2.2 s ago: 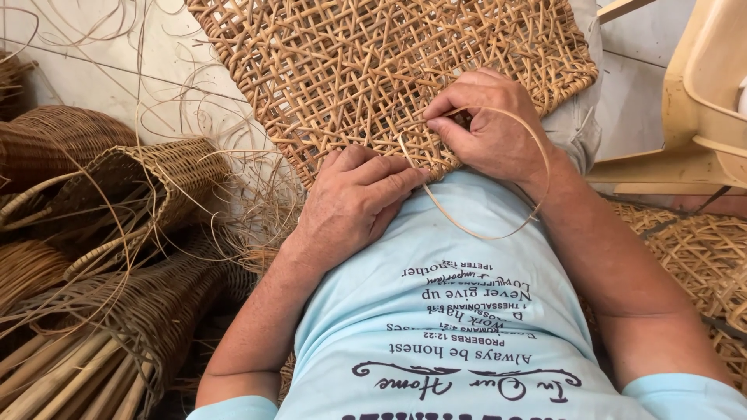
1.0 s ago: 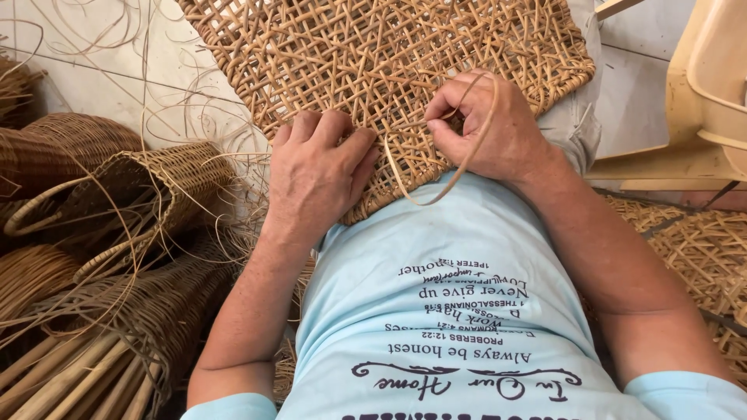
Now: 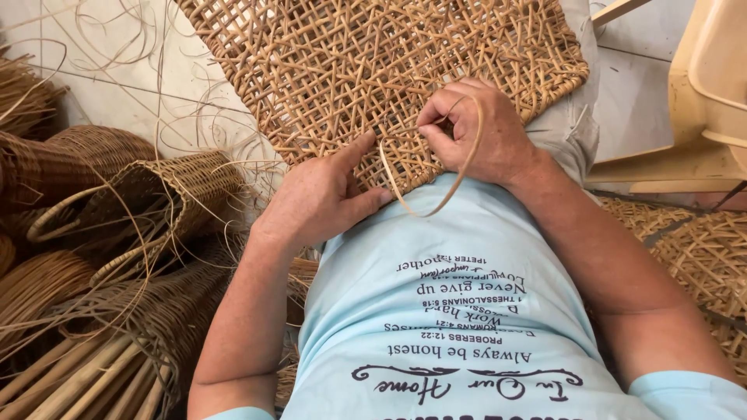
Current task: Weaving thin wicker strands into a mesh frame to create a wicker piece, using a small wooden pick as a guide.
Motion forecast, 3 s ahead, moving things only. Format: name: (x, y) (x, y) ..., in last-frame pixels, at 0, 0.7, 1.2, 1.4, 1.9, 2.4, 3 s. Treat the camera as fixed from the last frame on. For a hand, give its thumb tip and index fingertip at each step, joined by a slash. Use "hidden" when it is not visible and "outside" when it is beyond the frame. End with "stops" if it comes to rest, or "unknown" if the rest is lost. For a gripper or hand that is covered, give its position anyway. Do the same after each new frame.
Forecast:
thin wicker strand: (465, 169) (475, 187) (478, 188) (478, 188) (501, 188) (352, 146) (436, 136)
left hand: (387, 196)/(373, 133) (366, 192)/(368, 129) (367, 153)/(370, 140) (367, 144)/(364, 144) (353, 130)/(351, 137) (267, 133)/(266, 135) (301, 105)/(307, 101)
right hand: (423, 125)/(429, 129) (414, 130)/(417, 127) (414, 131)/(417, 126) (413, 132)/(417, 128) (410, 133)/(414, 128) (402, 135)/(404, 132) (386, 129)/(400, 135)

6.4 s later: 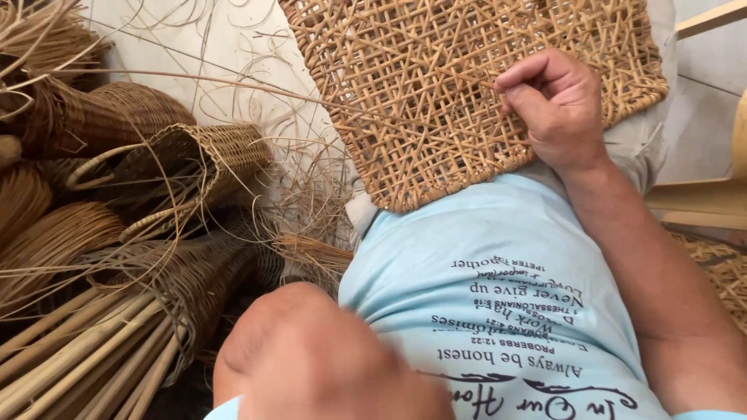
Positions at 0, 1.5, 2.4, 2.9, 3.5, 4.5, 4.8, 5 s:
thin wicker strand: (280, 92) hidden (570, 171) (603, 175) (620, 170) (616, 168) (606, 166) (609, 167)
left hand: (530, 342)/(496, 312) (92, 94)/(100, 106) (413, 71)/(395, 93) (403, 95)/(378, 111) (365, 85)/(373, 90) (399, 125)/(406, 111) (393, 119)/(398, 108) (399, 118)/(400, 107)
right hand: (506, 82)/(502, 85) (373, 172)/(345, 172) (424, 98)/(416, 82) (442, 104)/(439, 88) (453, 83)/(442, 73) (448, 93)/(437, 85) (458, 85)/(452, 73) (455, 88)/(449, 78)

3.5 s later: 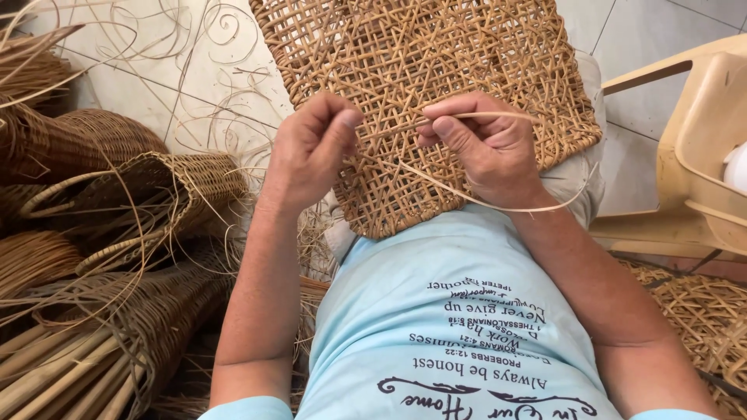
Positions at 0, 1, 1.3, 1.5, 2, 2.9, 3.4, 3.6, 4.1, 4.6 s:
thin wicker strand: (574, 196) (571, 193) (563, 192) (565, 193) (566, 198) (513, 235) (515, 235) (518, 233) (493, 234) (447, 218)
woven wicker mesh panel: (420, 77) (420, 77) (420, 77) (420, 77) (420, 77) (419, 98) (417, 100) (417, 100) (426, 99) (426, 99)
left hand: (353, 119)/(360, 123) (384, 154)/(391, 142) (380, 149)/(384, 139) (385, 148)/(385, 138) (371, 150)/(367, 137) (384, 176)/(358, 139) (386, 176)/(360, 145) (385, 177)/(360, 145) (406, 169)/(396, 158) (378, 138)/(364, 141)
right hand: (432, 119)/(423, 110) (429, 128)/(418, 120) (437, 121)/(431, 111) (434, 124)/(429, 115) (433, 128)/(428, 120) (406, 152)/(406, 147) (408, 146)/(404, 145) (410, 145)/(409, 143) (425, 137)/(424, 129) (445, 121)/(443, 113)

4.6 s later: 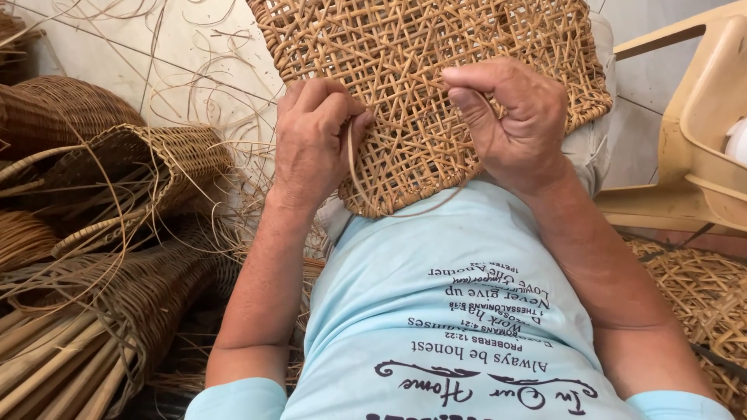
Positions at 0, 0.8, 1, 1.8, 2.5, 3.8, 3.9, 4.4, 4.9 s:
thin wicker strand: (449, 198) (502, 137) (540, 227) (556, 187) (532, 210) (515, 219) (517, 219) (503, 228) (483, 231)
left hand: (373, 109)/(357, 113) (342, 141)/(349, 113) (389, 140)/(391, 117) (394, 107)/(387, 98) (370, 149)/(351, 120) (372, 150)/(345, 114) stops
right hand: (451, 89)/(447, 80) (422, 131)/(411, 129) (414, 136)/(402, 134) (415, 104)/(405, 95) (417, 120)/(413, 111) (413, 117)/(405, 111) (410, 119)/(405, 110) (407, 120)/(401, 119) (387, 127)/(385, 123)

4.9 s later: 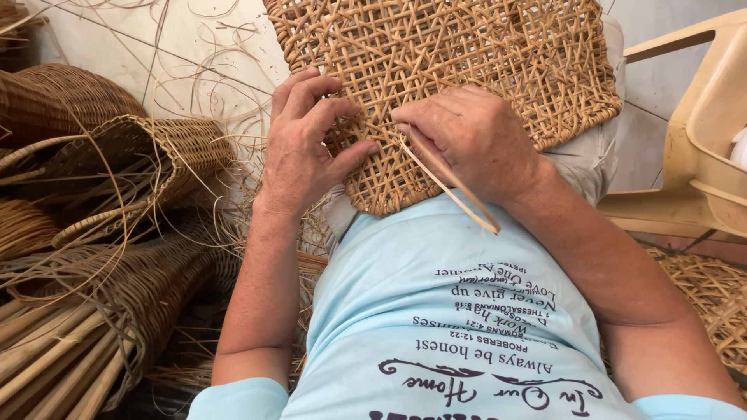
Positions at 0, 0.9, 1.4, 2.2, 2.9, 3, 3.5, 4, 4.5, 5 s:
thin wicker strand: (494, 230) (555, 169) (533, 216) (521, 235) (570, 203) (553, 216) (524, 247) (480, 266) (502, 242) (504, 251)
left hand: (381, 144)/(357, 111) (373, 131)/(278, 61) (374, 133)/(284, 59) (376, 126)/(366, 89) (377, 105)/(347, 65) (349, 107)/(288, 59) (358, 131)/(327, 95) stops
right hand: (400, 122)/(398, 118) (413, 100)/(406, 104) (415, 120)/(408, 111) (420, 125)/(409, 120) (424, 107)/(412, 101) (426, 111)/(419, 104) (426, 118)/(414, 118) (408, 126)/(396, 127) (399, 117)/(391, 117) (411, 118)/(404, 118)

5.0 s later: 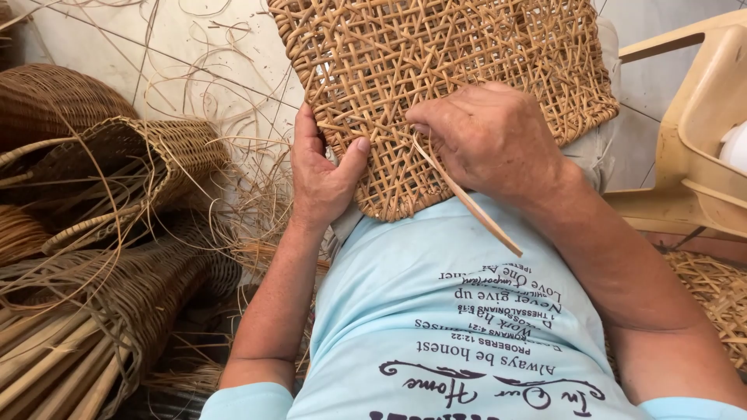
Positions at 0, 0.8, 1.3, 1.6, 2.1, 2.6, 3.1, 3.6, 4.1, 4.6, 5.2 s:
thin wicker strand: (517, 252) (505, 246) (497, 247) (481, 248) (506, 252) (501, 245) (476, 249) (435, 242) (453, 228) (470, 233) (465, 232)
woven wicker mesh panel: (441, 64) (440, 65) (439, 66) (440, 66) (447, 62) (459, 58) (472, 55) stops
left hand: (365, 138)/(333, 93) (365, 139)/(333, 93) (364, 139)/(332, 92) (365, 139)/(333, 94) (365, 141)/(324, 88) (386, 137)/(375, 116) (393, 137)/(375, 130) (395, 141)/(380, 125) (386, 147)/(380, 120) (385, 152)/(378, 114) (388, 147)/(370, 127)
right hand: (421, 120)/(415, 119) (419, 116)/(417, 126) (417, 118)/(417, 128) (404, 125)/(401, 129) (420, 137)/(407, 135) (431, 131)/(415, 126) (433, 135)/(418, 136) (428, 133)/(417, 134) (426, 129)/(422, 135) (424, 134)/(419, 138) (439, 134)/(428, 137)

